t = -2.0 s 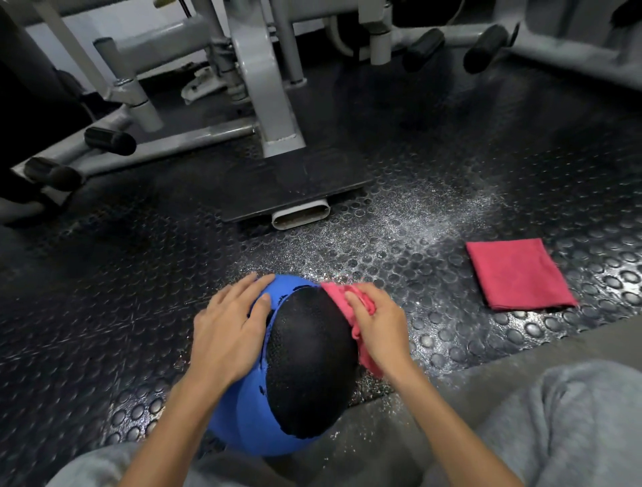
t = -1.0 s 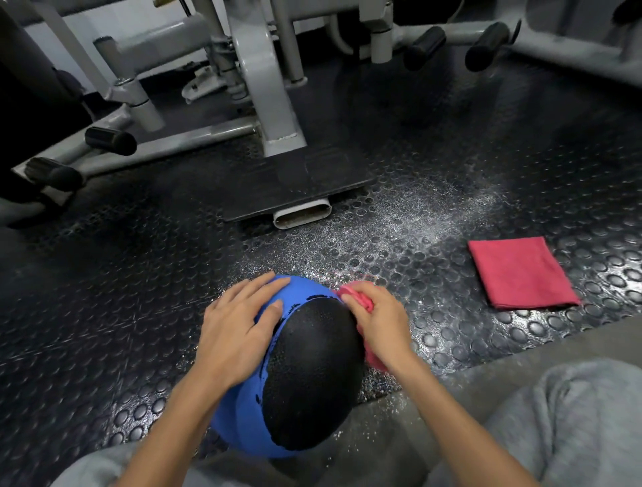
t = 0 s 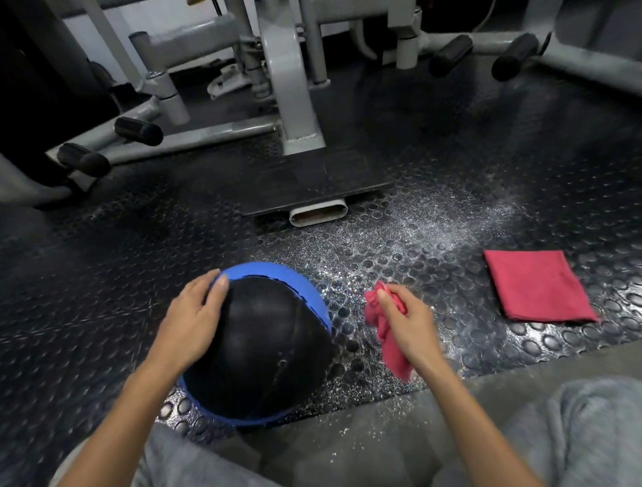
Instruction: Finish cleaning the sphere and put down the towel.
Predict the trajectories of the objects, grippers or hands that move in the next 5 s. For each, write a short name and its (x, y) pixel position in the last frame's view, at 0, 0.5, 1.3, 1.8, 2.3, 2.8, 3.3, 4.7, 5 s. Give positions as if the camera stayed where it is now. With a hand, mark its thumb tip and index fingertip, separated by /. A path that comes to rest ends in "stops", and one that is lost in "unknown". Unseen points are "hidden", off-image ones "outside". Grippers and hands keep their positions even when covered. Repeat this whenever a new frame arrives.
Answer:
blue and black medicine ball: (256, 343) (248, 329) (265, 353) (263, 334) (268, 325) (282, 298) (307, 277) (277, 279) (275, 283)
crumpled pink towel: (387, 329) (307, 296) (363, 328) (380, 325) (294, 263) (322, 253) (327, 253) (359, 284) (339, 272)
left hand: (224, 275)/(219, 267) (221, 259)/(211, 253) (253, 300)/(265, 272) (221, 294)/(220, 274) (234, 277)/(238, 258) (270, 237)/(269, 224) (308, 208)/(307, 202) (208, 234)/(223, 234) (263, 238)/(247, 221)
right hand: (380, 293)/(371, 292) (293, 276)/(294, 266) (362, 293)/(353, 297) (377, 288)/(370, 285) (256, 261)/(261, 251) (302, 244)/(307, 237) (304, 258)/(309, 251) (364, 249)/(360, 253) (332, 246)/(330, 244)

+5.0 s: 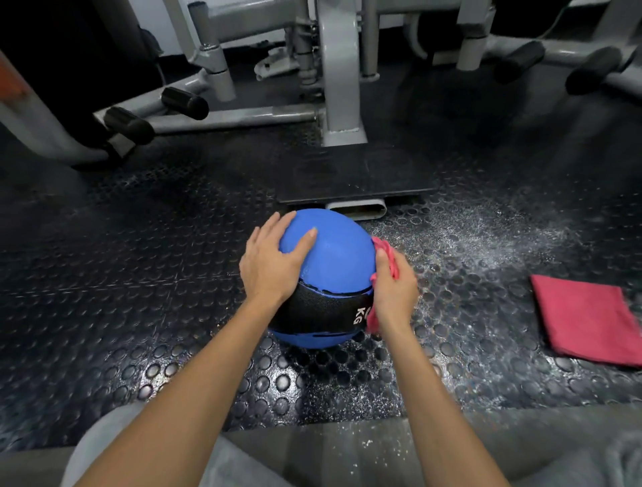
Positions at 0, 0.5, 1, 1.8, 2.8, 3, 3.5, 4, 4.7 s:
blue and black medicine ball: (316, 278) (315, 273) (305, 298) (306, 308) (308, 309) (315, 308) (339, 306) (360, 326) (366, 349)
crumpled pink towel: (382, 276) (365, 266) (351, 262) (381, 286) (318, 271) (389, 276) (417, 283) (406, 276) (444, 284)
left hand: (313, 229)/(294, 210) (296, 222)/(276, 210) (259, 250)/(251, 244) (257, 276)/(246, 254) (268, 286)/(254, 257) (280, 283)/(265, 254) (334, 278)/(321, 251) (311, 292)/(304, 261) (324, 319)/(334, 282)
right hand: (380, 248)/(376, 245) (369, 245)/(368, 240) (338, 255)/(337, 244) (367, 246)/(366, 246) (309, 241)/(315, 232) (375, 233)/(379, 241) (398, 249)/(391, 240) (394, 250)/(387, 243) (436, 247)/(430, 238)

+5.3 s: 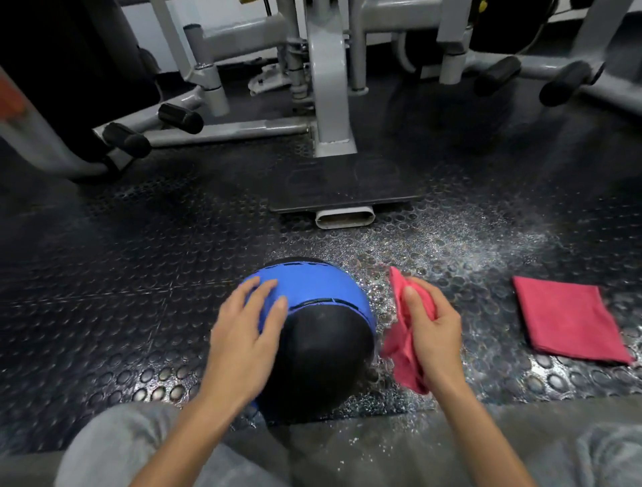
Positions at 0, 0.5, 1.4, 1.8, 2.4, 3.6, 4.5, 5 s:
blue and black medicine ball: (303, 338) (281, 314) (314, 297) (298, 286) (292, 287) (307, 265) (297, 267) (316, 269)
crumpled pink towel: (406, 331) (397, 337) (373, 264) (344, 252) (359, 279) (336, 238) (340, 246) (379, 251)
left hand: (285, 302)/(278, 275) (247, 247)/(253, 237) (290, 226)/(302, 221) (287, 216)/(288, 222) (269, 220)/(272, 226) (295, 205)/(276, 202) (268, 236)/(257, 217) (319, 256)/(305, 209)
right hand: (405, 287)/(402, 275) (391, 299)/(386, 286) (361, 238)/(359, 234) (339, 257)/(336, 251) (353, 264)/(350, 257) (330, 248)/(328, 238) (331, 246)/(328, 237) (370, 234)/(367, 229)

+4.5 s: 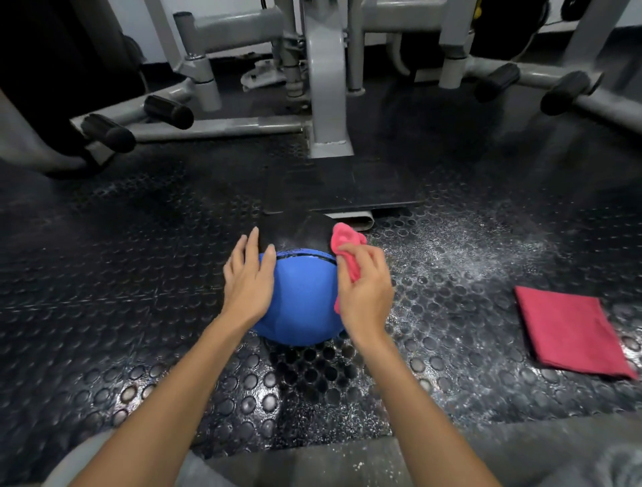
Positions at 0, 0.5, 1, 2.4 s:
blue and black medicine ball: (299, 278) (321, 281) (309, 279) (290, 369)
crumpled pink towel: (347, 256) (386, 262) (350, 227) (398, 337)
left hand: (269, 244)/(255, 222) (326, 268)/(309, 216) (323, 269)/(281, 253) (241, 294)/(248, 280)
right hand: (337, 256)/(334, 247) (377, 243)/(373, 237) (343, 232)/(340, 221) (390, 302)/(386, 293)

